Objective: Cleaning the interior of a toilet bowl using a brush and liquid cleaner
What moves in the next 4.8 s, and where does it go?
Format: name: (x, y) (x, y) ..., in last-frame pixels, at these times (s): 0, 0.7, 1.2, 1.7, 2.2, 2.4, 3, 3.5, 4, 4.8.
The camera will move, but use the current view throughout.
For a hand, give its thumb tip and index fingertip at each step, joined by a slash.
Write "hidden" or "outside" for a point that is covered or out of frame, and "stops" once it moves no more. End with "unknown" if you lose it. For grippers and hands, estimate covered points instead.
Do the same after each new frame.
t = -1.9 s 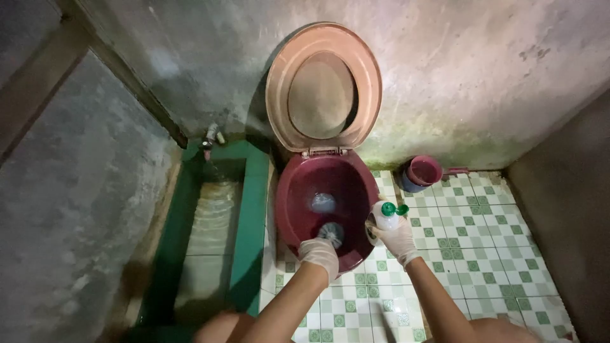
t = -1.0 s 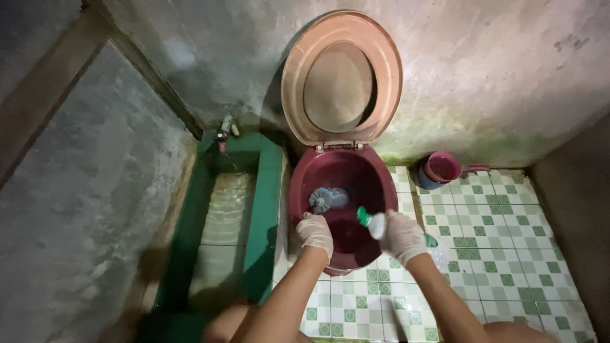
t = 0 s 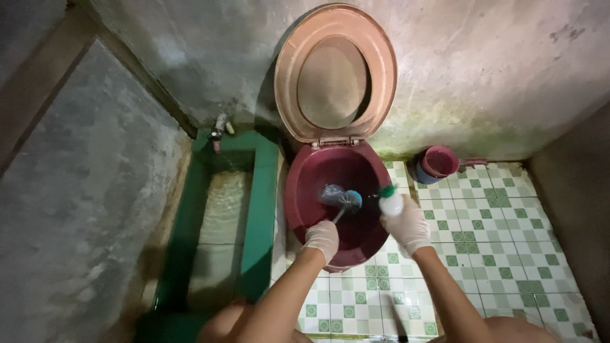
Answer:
blue and white toilet brush: (346, 206) (354, 195) (350, 195) (354, 214) (347, 227) (353, 197) (339, 222) (337, 230) (346, 224) (336, 209)
left hand: (326, 236)/(328, 233) (348, 236)/(343, 236) (336, 228)/(334, 232) (329, 243)/(325, 249) (320, 251)/(317, 255) (336, 230)/(334, 236) (324, 237)/(323, 240) (327, 242)/(324, 237) (335, 245)/(333, 240) (324, 234)/(326, 238)
right hand: (383, 217)/(393, 205) (381, 203)/(394, 194) (378, 207)/(392, 197) stops

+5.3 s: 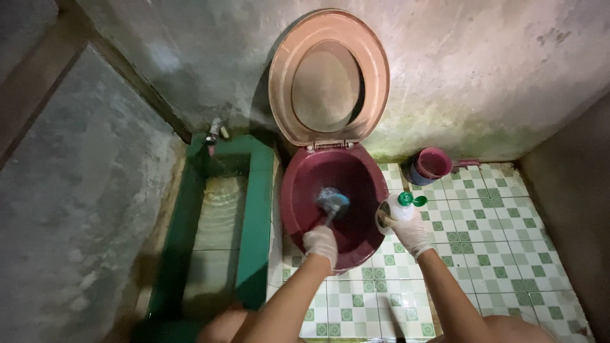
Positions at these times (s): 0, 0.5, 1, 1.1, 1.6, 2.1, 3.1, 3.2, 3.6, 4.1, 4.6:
blue and white toilet brush: (335, 209) (332, 216) (340, 225) (326, 213) (329, 207) (332, 215) (333, 207) (322, 204) (336, 231) (330, 225) (316, 210)
left hand: (322, 239)/(321, 237) (326, 245)/(324, 241) (337, 256)/(334, 250) (324, 243)/(317, 237) (321, 228)/(320, 231) (322, 242)/(317, 238) (315, 241)/(317, 233) (312, 236)/(309, 229) (329, 265)/(326, 257) (332, 264)/(327, 254) (318, 246)/(306, 232)

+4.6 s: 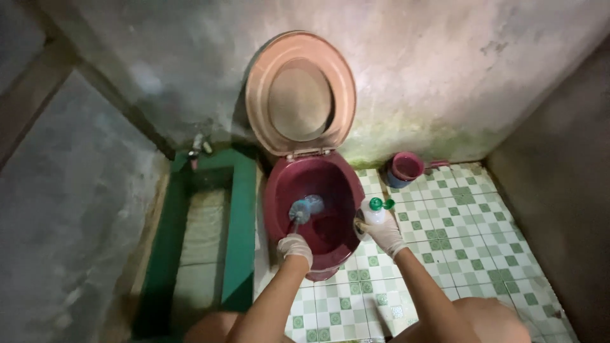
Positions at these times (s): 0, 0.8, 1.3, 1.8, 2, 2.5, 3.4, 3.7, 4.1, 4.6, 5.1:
blue and white toilet brush: (299, 216) (325, 233) (322, 237) (309, 223) (328, 229) (325, 231) (290, 206) (309, 238) (289, 209) (309, 215) (313, 218)
left hand: (303, 250)/(291, 239) (320, 268)/(315, 260) (318, 263)/(313, 258) (306, 248)/(307, 247) (311, 260)/(314, 258) (324, 270)/(325, 266) (289, 238)/(276, 227) (305, 271)/(306, 272) (291, 246)/(286, 241) (304, 246)/(296, 239) (312, 255)/(305, 241)

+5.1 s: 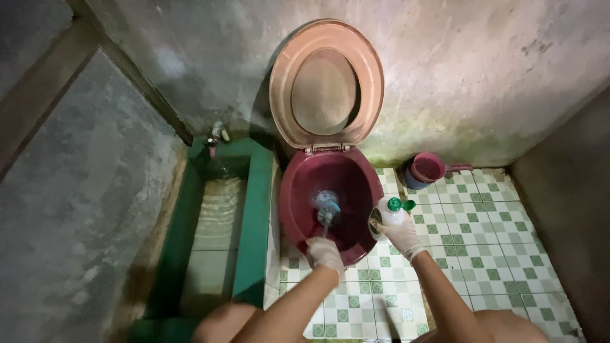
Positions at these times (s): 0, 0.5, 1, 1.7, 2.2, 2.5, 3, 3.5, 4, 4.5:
blue and white toilet brush: (327, 216) (332, 217) (334, 230) (328, 216) (337, 222) (334, 231) (312, 212) (333, 214) (332, 228) (344, 233)
left hand: (324, 254)/(318, 239) (323, 248)/(324, 247) (333, 261)/(331, 257) (324, 248)/(324, 246) (334, 262)/(334, 260) (333, 266)/(335, 265) (307, 235)/(302, 235) (319, 245)/(318, 243) (326, 253)/(326, 256) (335, 260)/(333, 255)

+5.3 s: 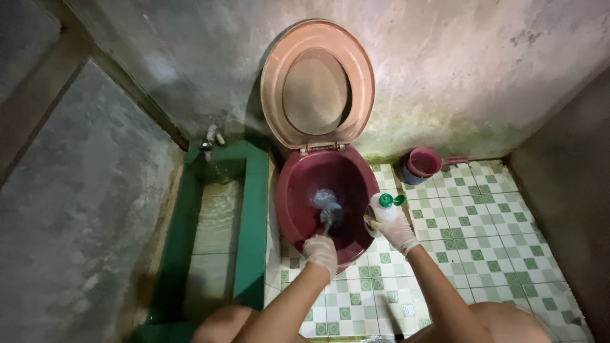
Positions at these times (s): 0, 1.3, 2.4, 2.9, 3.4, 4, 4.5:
blue and white toilet brush: (330, 218) (330, 208) (329, 207) (332, 223) (337, 230) (331, 219) (330, 210)
left hand: (324, 248)/(324, 248) (320, 238)/(319, 235) (317, 239)/(317, 240) (325, 259)/(323, 253) (330, 257)/(332, 256) (329, 246)/(331, 246) (323, 242)/(323, 238)

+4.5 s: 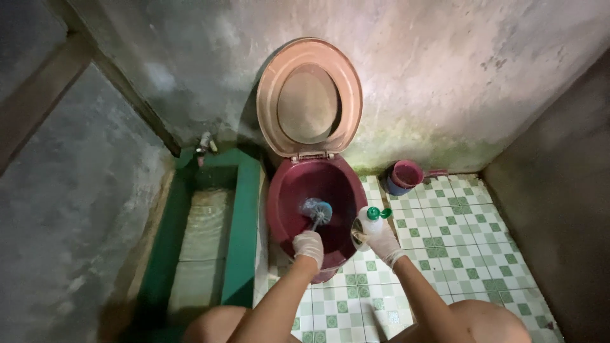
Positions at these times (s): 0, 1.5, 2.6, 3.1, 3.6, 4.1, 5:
blue and white toilet brush: (319, 216) (322, 230) (315, 222) (311, 215) (316, 216) (326, 228) (316, 227)
left hand: (312, 248)/(311, 244) (325, 263)/(324, 258) (318, 252)/(318, 251) (303, 242)/(301, 245) (310, 245)/(308, 245) (317, 264)/(315, 254) (317, 260)/(314, 252)

